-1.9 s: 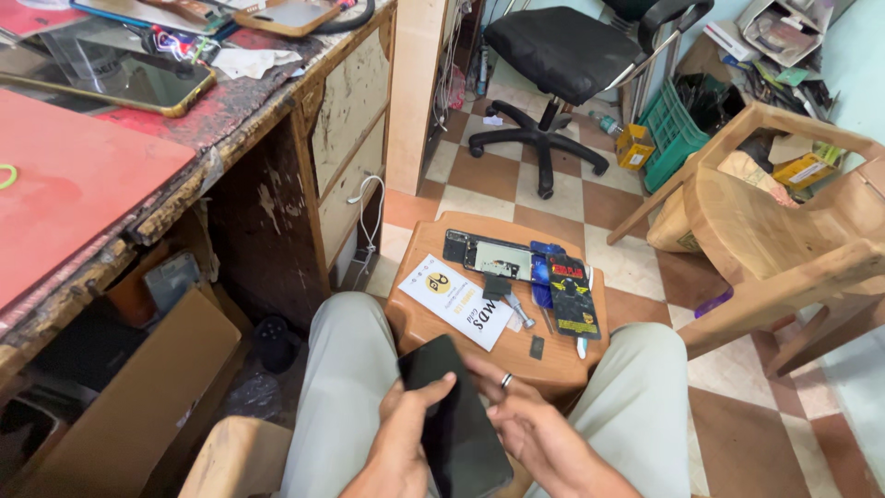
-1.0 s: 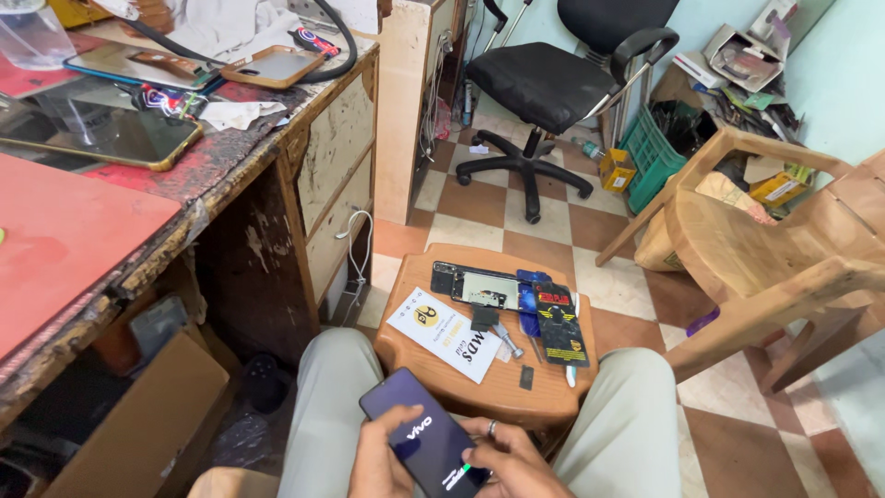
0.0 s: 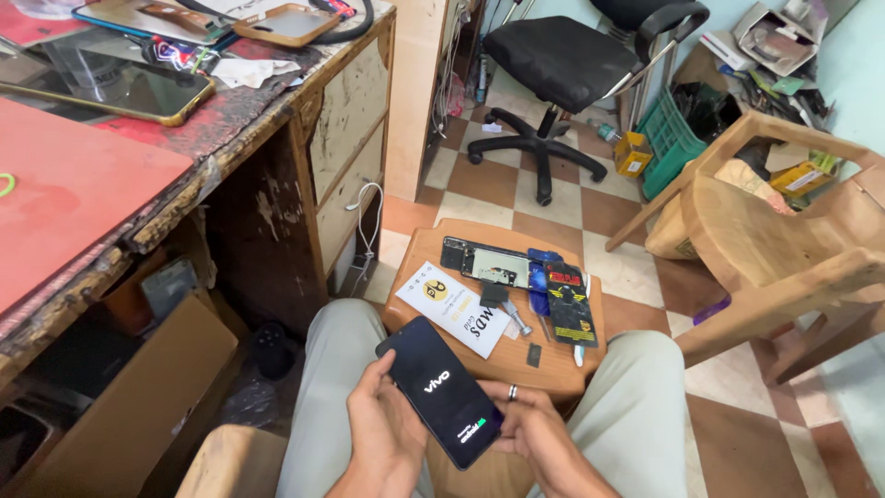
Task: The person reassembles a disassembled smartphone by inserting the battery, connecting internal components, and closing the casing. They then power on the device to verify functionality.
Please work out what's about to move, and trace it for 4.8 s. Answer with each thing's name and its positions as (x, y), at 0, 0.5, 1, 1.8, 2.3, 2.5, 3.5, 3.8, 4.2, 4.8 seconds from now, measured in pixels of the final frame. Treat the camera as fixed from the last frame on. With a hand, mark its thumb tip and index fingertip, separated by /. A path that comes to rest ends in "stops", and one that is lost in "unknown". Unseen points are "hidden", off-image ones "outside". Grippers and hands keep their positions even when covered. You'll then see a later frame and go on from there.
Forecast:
black Vivo smartphone: (441, 391) (442, 394) (437, 393) (434, 393) (435, 394) (434, 394) (420, 386) (419, 384) (417, 380) (412, 376)
left hand: (387, 354)/(421, 344) (395, 358)/(425, 354) (440, 384)/(428, 361) (442, 380)/(428, 364) (443, 375)/(428, 367) (447, 374)/(426, 366) (442, 377)/(401, 352) (445, 383)/(404, 349) (444, 382)/(407, 347) (444, 382)/(411, 355)
right hand: (509, 423)/(473, 391) (515, 409)/(473, 391) (506, 398)/(473, 383) (497, 402)/(465, 380) (493, 405)/(462, 385) (493, 406)/(461, 386) (476, 420)/(460, 401) (476, 420)/(460, 398) (479, 419)/(461, 396) (489, 420)/(463, 398)

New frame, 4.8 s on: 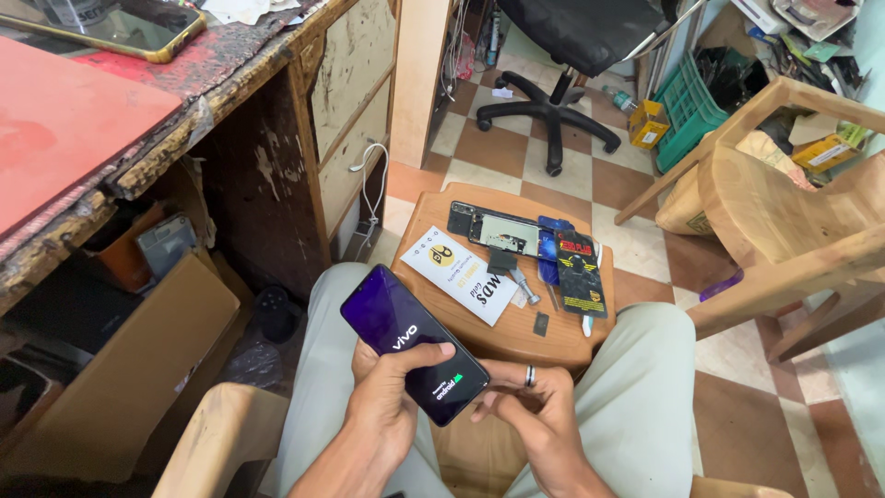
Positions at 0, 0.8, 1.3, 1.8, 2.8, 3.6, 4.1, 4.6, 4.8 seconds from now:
right hand: (493, 393)/(466, 370) (488, 388)/(464, 369) (488, 388)/(465, 368) (487, 389)/(465, 366) (487, 385)/(465, 367) (483, 386)/(463, 368) (473, 400)/(459, 369) stops

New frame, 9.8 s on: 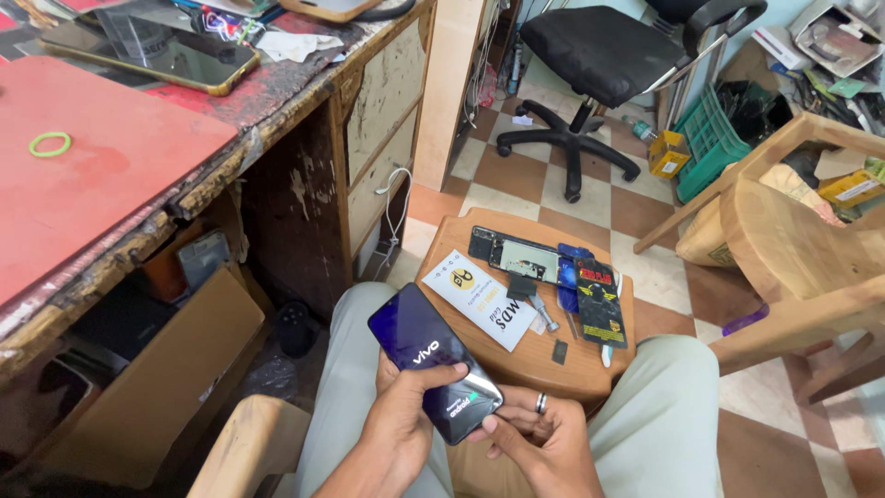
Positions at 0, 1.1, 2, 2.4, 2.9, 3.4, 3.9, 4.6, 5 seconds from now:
left hand: (459, 367)/(424, 332) (453, 379)/(438, 325) (445, 381)/(423, 337) (446, 378)/(414, 334) (453, 383)/(422, 327) stops
right hand: (489, 423)/(480, 396) (380, 357)/(373, 336) (483, 414)/(475, 387) (483, 421)/(474, 392) (487, 427)/(478, 394) (490, 426)/(482, 392) (489, 425)/(480, 392) (504, 414)/(480, 396) (506, 412)/(483, 392)

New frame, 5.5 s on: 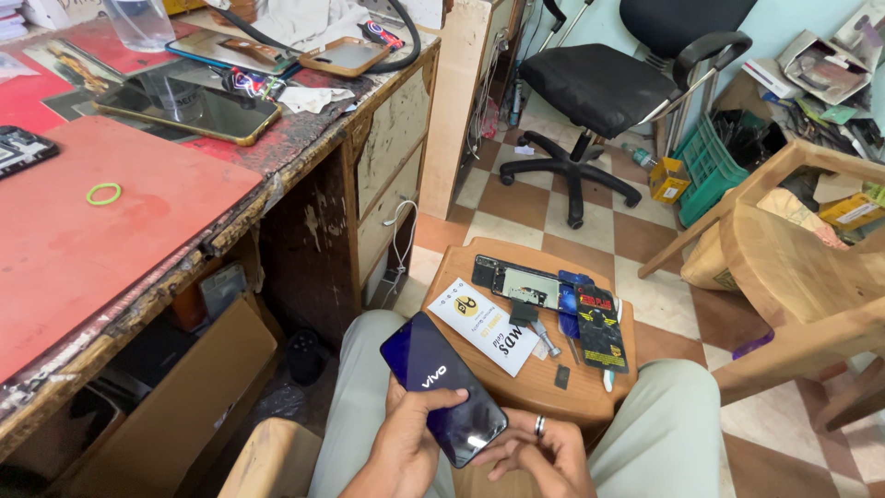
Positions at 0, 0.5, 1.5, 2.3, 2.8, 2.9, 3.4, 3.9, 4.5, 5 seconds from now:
right hand: (519, 445)/(488, 414) (509, 432)/(487, 411) (509, 427)/(487, 408) (520, 422)/(493, 411) (530, 435)/(494, 412) (530, 436)/(493, 413) (521, 430)/(493, 415) (517, 430)/(490, 410) (524, 440)/(493, 417) (512, 437)/(485, 415)

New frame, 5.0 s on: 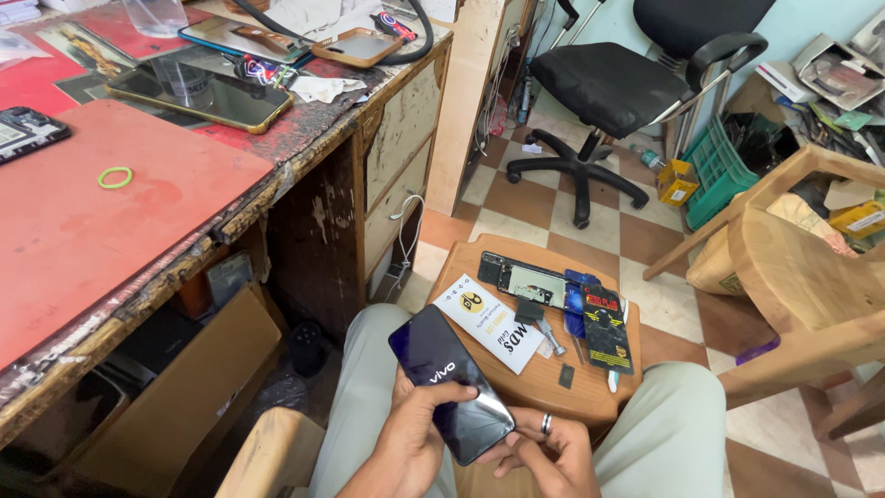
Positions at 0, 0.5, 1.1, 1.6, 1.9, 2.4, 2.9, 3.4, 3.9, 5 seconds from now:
black Vivo smartphone: (451, 385) (450, 383) (448, 382) (450, 379) (460, 366) (464, 364) (463, 365) (461, 360) stops
left hand: (471, 395)/(440, 346) (472, 390)/(442, 347) (469, 389)/(440, 348) (460, 380)/(437, 343) (456, 389)/(448, 344) (459, 387)/(445, 338) (463, 385)/(451, 335) (441, 366)/(450, 335) (462, 383)/(444, 336) (443, 361)/(444, 331)
right hand: (517, 436)/(490, 413) (510, 435)/(490, 408) (508, 434)/(489, 405) (516, 421)/(495, 411) (528, 410)/(515, 406) (532, 401)/(512, 415) (530, 404)/(513, 415) (524, 406)/(504, 419) (520, 410)/(498, 437) (519, 416)/(496, 432)

